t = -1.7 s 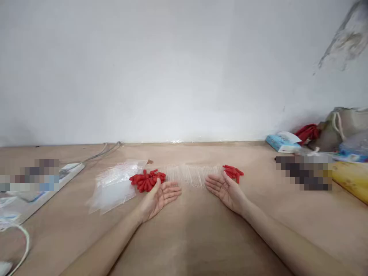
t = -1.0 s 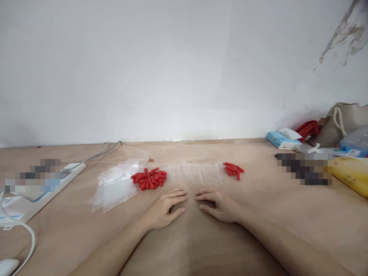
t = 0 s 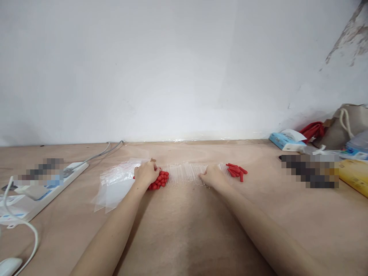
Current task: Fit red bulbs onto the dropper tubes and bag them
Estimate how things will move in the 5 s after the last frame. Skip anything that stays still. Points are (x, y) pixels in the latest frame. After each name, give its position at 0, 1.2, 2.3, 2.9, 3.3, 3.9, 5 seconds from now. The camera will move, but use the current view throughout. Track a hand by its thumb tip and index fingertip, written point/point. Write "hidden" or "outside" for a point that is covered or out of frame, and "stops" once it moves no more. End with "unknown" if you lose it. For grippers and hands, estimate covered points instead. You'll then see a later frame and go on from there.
red rubber bulb: hidden (186, 190) (187, 198) (187, 198) (219, 158) (220, 163) (221, 163)
clear dropper tube: hidden (199, 188) (199, 197) (199, 196) (225, 168) (224, 173) hidden
left hand: (159, 168)/(157, 172) (189, 192)/(190, 189) (192, 200)/(194, 201) (192, 197)/(195, 198) (175, 179)/(176, 175) (165, 174)/(167, 174) (162, 172)/(165, 170)
right hand: (203, 175)/(204, 179) (207, 190)/(202, 190) (204, 196)/(201, 198) (202, 196)/(200, 201) (225, 169)/(230, 176) (223, 170)/(227, 175) (213, 173)/(213, 177)

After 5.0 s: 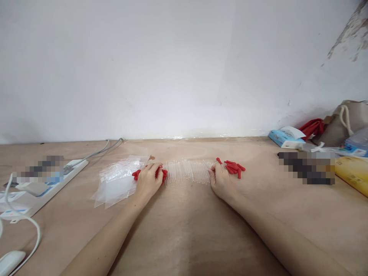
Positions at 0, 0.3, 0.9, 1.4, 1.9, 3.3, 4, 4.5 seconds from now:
red rubber bulb: (219, 160) (219, 160) (219, 160) (219, 160) (219, 160) (218, 160) (197, 161) (198, 162)
clear dropper tube: hidden hidden (225, 169) (225, 169) (225, 169) hidden (200, 172) (199, 174)
red rubber bulb: hidden hidden (184, 181) (181, 185) (184, 189) (195, 163) stops
clear dropper tube: hidden hidden (195, 179) (193, 184) (195, 188) (196, 174) stops
left hand: (160, 169)/(163, 167) (159, 168)/(163, 165) (185, 185)/(184, 180) (185, 186)/(187, 184) (189, 191)/(191, 189) (184, 188)/(187, 188) stops
right hand: (211, 170)/(211, 174) (210, 172)/(206, 169) (203, 181)/(198, 180) (202, 186)/(195, 185) (200, 188)/(194, 190) (220, 161)/(225, 165) (198, 165)/(200, 169) (232, 160)/(232, 160)

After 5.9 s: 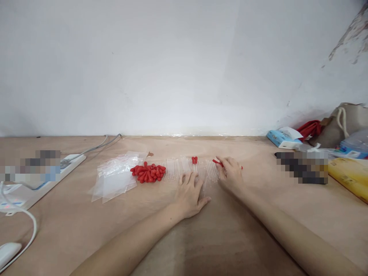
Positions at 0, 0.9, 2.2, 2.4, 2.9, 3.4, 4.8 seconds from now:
red rubber bulb: (218, 162) (206, 186) (200, 196) (199, 196) (198, 197) (203, 182) (203, 158)
clear dropper tube: hidden (182, 192) (189, 196) (189, 196) (190, 197) (193, 188) (203, 170)
left hand: (211, 198)/(205, 182) (177, 193)/(176, 191) (185, 195)/(186, 199) (186, 196)/(187, 200) (188, 197)/(188, 201) (191, 196)/(191, 193) (188, 200)/(185, 200)
right hand: (219, 164)/(216, 158) (209, 188)/(203, 187) (200, 198)/(196, 197) (200, 198)/(196, 198) (198, 199)/(195, 199) (199, 183)/(200, 175) (199, 157)/(204, 158)

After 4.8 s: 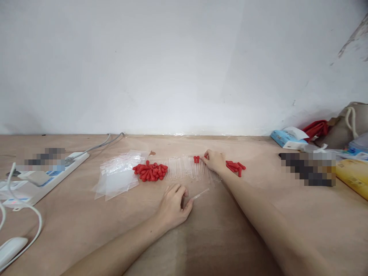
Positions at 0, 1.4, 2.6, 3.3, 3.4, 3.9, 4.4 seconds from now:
red rubber bulb: hidden hidden (200, 193) (203, 190) (203, 190) (202, 193) (204, 184)
clear dropper tube: (199, 195) (188, 188) (192, 193) (191, 191) (191, 190) (191, 193) (193, 188)
left hand: (190, 199)/(187, 199) (185, 190)/(187, 192) (188, 195)/(193, 197) (187, 194)/(191, 191) (187, 192)/(190, 190) (188, 193)/(192, 193) (190, 194)/(193, 187)
right hand: (201, 157)/(205, 158) (226, 158)/(226, 159) (202, 195)/(195, 193) (200, 194)/(198, 191) (200, 193)/(199, 190) (199, 195)/(199, 194) (201, 188)/(200, 180)

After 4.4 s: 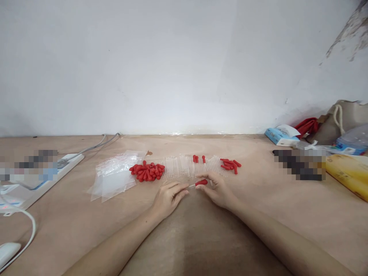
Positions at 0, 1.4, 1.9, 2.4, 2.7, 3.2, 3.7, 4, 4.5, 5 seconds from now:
red rubber bulb: (201, 182) (199, 157) stops
clear dropper tube: (190, 186) hidden hidden hidden (198, 169) stops
red rubber bulb: hidden (230, 161) (227, 162) (221, 157) (201, 177) (197, 181) (197, 183) (197, 185) (197, 186) (196, 189)
clear dropper tube: hidden hidden hidden hidden (182, 181) (185, 181) (186, 183) (187, 185) (187, 186) (186, 188)
left hand: (188, 193)/(190, 186) (214, 178)/(209, 176) (212, 173)/(205, 171) (191, 170)/(190, 173) (173, 182)/(174, 183) (173, 184)/(181, 180) (174, 185)/(184, 182) (175, 185)/(183, 183) (180, 187)/(183, 186) (181, 188)/(185, 189)
right hand: (198, 186)/(197, 179) (223, 162)/(227, 164) (222, 166)/(226, 168) (219, 158)/(219, 158) (202, 178)/(196, 176) (198, 184)/(192, 181) (197, 185)/(193, 185) (197, 186)/(193, 187) (196, 187)/(196, 187) (194, 190)/(193, 189)

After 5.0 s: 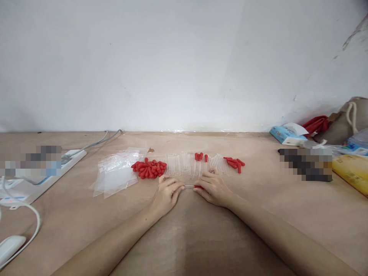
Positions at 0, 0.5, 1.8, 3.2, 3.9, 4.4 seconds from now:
red rubber bulb: (198, 187) (219, 146) (209, 156) stops
clear dropper tube: (189, 186) (208, 155) hidden hidden (209, 168) (209, 168)
red rubber bulb: hidden hidden (234, 158) (211, 165) (199, 183) (199, 186)
left hand: (183, 186)/(187, 187) (186, 189)/(186, 173) (208, 163)/(203, 163) (179, 183)/(183, 181) (179, 187)/(188, 181) (179, 187)/(190, 182)
right hand: (196, 188)/(195, 188) (215, 144)/(213, 145) (230, 159)/(231, 159) (212, 167)/(206, 163) (199, 186)/(192, 182) (201, 187)/(195, 186)

